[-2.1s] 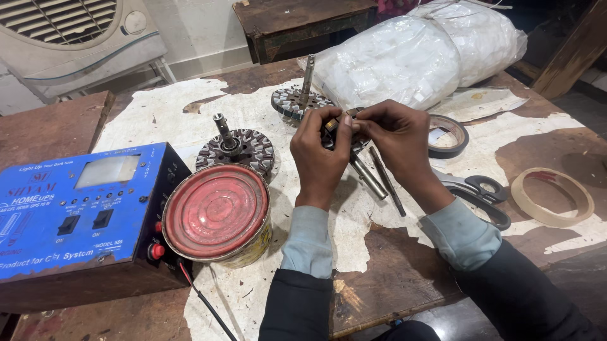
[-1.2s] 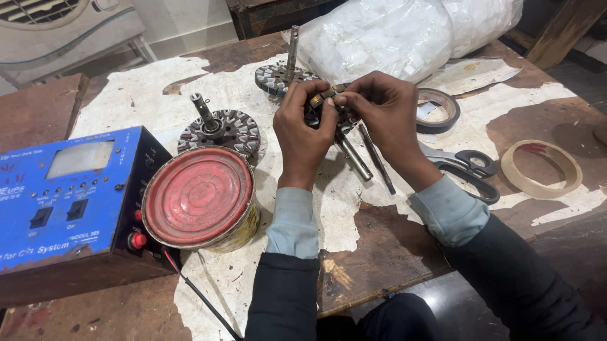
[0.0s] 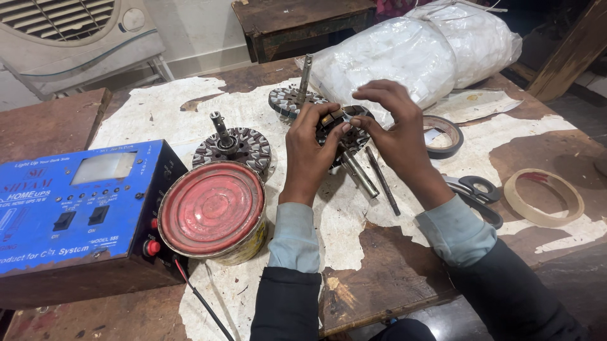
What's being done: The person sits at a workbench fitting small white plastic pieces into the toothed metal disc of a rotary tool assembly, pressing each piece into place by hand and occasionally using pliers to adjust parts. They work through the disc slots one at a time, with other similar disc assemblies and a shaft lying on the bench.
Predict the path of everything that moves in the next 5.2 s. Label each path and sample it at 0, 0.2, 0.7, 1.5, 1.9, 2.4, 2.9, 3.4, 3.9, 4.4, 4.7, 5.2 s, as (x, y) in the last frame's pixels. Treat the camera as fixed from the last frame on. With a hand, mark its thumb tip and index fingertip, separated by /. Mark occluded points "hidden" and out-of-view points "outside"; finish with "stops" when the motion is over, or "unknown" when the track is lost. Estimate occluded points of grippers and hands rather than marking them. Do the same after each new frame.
left hand: (349, 125)/(339, 110) (348, 127)/(339, 110) (348, 126)/(339, 111) (350, 125)/(342, 113) (349, 125)/(341, 114) (348, 125)/(340, 113) (348, 125)/(340, 113) (346, 125)/(338, 115) (343, 126)/(333, 116) (345, 125)/(333, 117) (345, 125)/(333, 118) (351, 121)/(351, 116)
right hand: (354, 123)/(359, 99) (352, 120)/(351, 103) (355, 120)/(354, 106) (356, 124)/(348, 105) (356, 123)/(351, 105) (356, 123)/(354, 106) (354, 121)/(350, 104) (354, 121)/(351, 103) (351, 124)/(346, 105) (354, 122)/(350, 103) (353, 123)/(350, 103) (371, 106)/(369, 99)

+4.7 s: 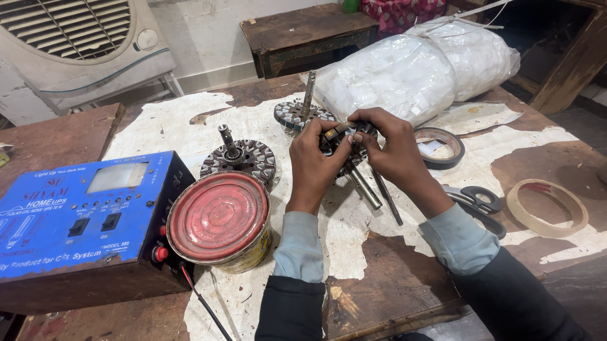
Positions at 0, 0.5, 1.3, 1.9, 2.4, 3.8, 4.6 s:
left hand: (348, 137)/(337, 130) (354, 133)/(354, 128) (359, 143)/(344, 108) (345, 134)/(348, 117) (342, 127)/(346, 118) (320, 114)/(340, 109) (321, 120)/(341, 111)
right hand: (356, 135)/(353, 116) (374, 119)/(372, 111) (369, 123)/(361, 115) (367, 126)/(358, 119) (365, 121)/(356, 118) (362, 125)/(364, 115) (368, 123)/(372, 112)

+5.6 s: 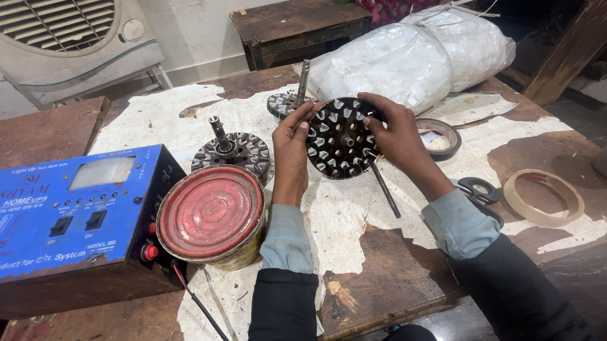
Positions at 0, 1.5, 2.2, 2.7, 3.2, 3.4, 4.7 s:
dark slotted metal disc with shaft and white inserts: (343, 138) (333, 160) (339, 157) (341, 158) (339, 157) stops
thin dark metal rod: (382, 186) (381, 199) (372, 133) (366, 132) (361, 129) (360, 127) (356, 139)
left hand: (306, 122)/(312, 102) (310, 129)/(307, 130) (326, 119)/(318, 116) (332, 122)/(323, 122) (320, 132)/(280, 122) (338, 147)/(343, 155) (360, 138)/(378, 142)
right hand: (365, 120)/(359, 95) (370, 184)/(384, 186) (374, 140)/(374, 133) (369, 140)/(372, 139) (366, 135)/(368, 128) (365, 134)/(367, 127) (347, 133)/(349, 127)

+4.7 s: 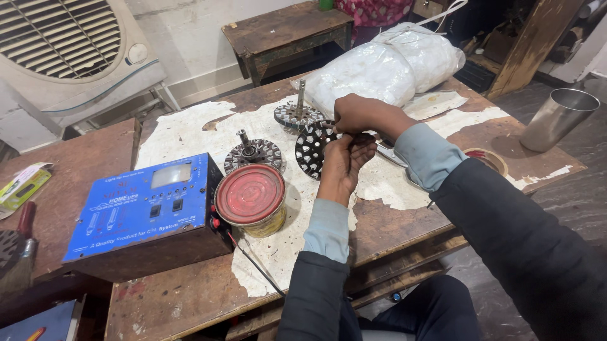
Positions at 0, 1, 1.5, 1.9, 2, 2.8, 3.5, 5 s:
thin dark metal rod: (347, 135) (361, 136) (365, 138) (366, 139) (367, 140) (337, 133) stops
large black-handled scissors: (398, 160) (411, 169) (422, 163) (426, 116) (425, 111) (359, 115) (365, 92) (365, 124)
left hand: (350, 134)/(365, 136) (357, 127)/(367, 130) (365, 133)/(372, 137) (369, 133)/(375, 137) (369, 134)/(376, 137) (337, 128)/(343, 129) stops
right hand: (340, 131)/(341, 126) (405, 187)/(406, 158) (409, 164)/(418, 158) (416, 122)/(423, 117) (414, 117)/(418, 113) (362, 113)/(361, 113) (369, 88)/(364, 93) (368, 124)/(367, 119)

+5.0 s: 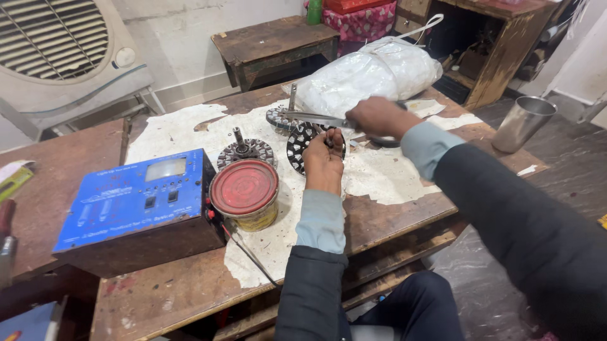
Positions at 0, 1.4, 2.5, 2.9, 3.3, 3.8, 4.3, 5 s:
dark slotted metal disc with shaft and white inserts: (315, 149) (315, 149) (337, 156) (322, 171) (329, 169) (327, 168) (317, 166) (301, 164)
thin dark metal rod: (327, 138) (329, 140) (373, 137) (382, 140) stops
large black-handled scissors: (353, 124) (377, 150) (390, 156) stops
left hand: (324, 131)/(328, 130) (331, 143)/(340, 142) (333, 130)/(325, 129) (297, 133)/(304, 140) (316, 135)/(317, 140) (318, 134)/(303, 130) (316, 128)/(311, 134) (314, 137)/(305, 127)
right hand: (355, 129)/(353, 124) (375, 153)/(376, 145) (365, 144)/(366, 136) (330, 134)/(318, 139) (336, 133)/(326, 135) (333, 136)/(325, 135) (329, 133)/(324, 135) (324, 135)/(315, 132)

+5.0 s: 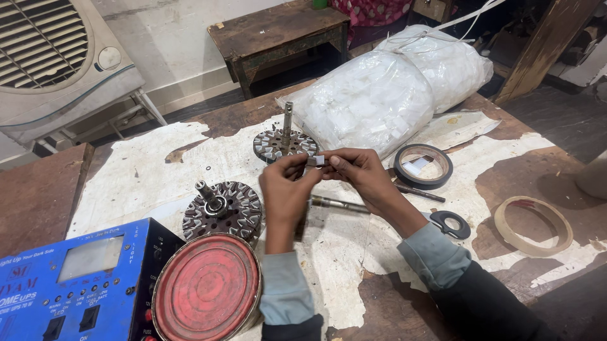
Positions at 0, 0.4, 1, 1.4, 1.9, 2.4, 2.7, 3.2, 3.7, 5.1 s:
dark slotted metal disc with shaft and white inserts: (303, 197) (315, 198) (321, 189) (319, 188) (321, 188) stops
left hand: (319, 166)/(307, 150) (309, 182)/(313, 157) (314, 163)/(304, 149) (319, 165)/(306, 151) (323, 165)/(307, 152) stops
right hand: (331, 159)/(320, 154) (333, 170)/(318, 157) (329, 166)/(324, 149) (323, 173)/(318, 150) (328, 160)/(321, 151) stops

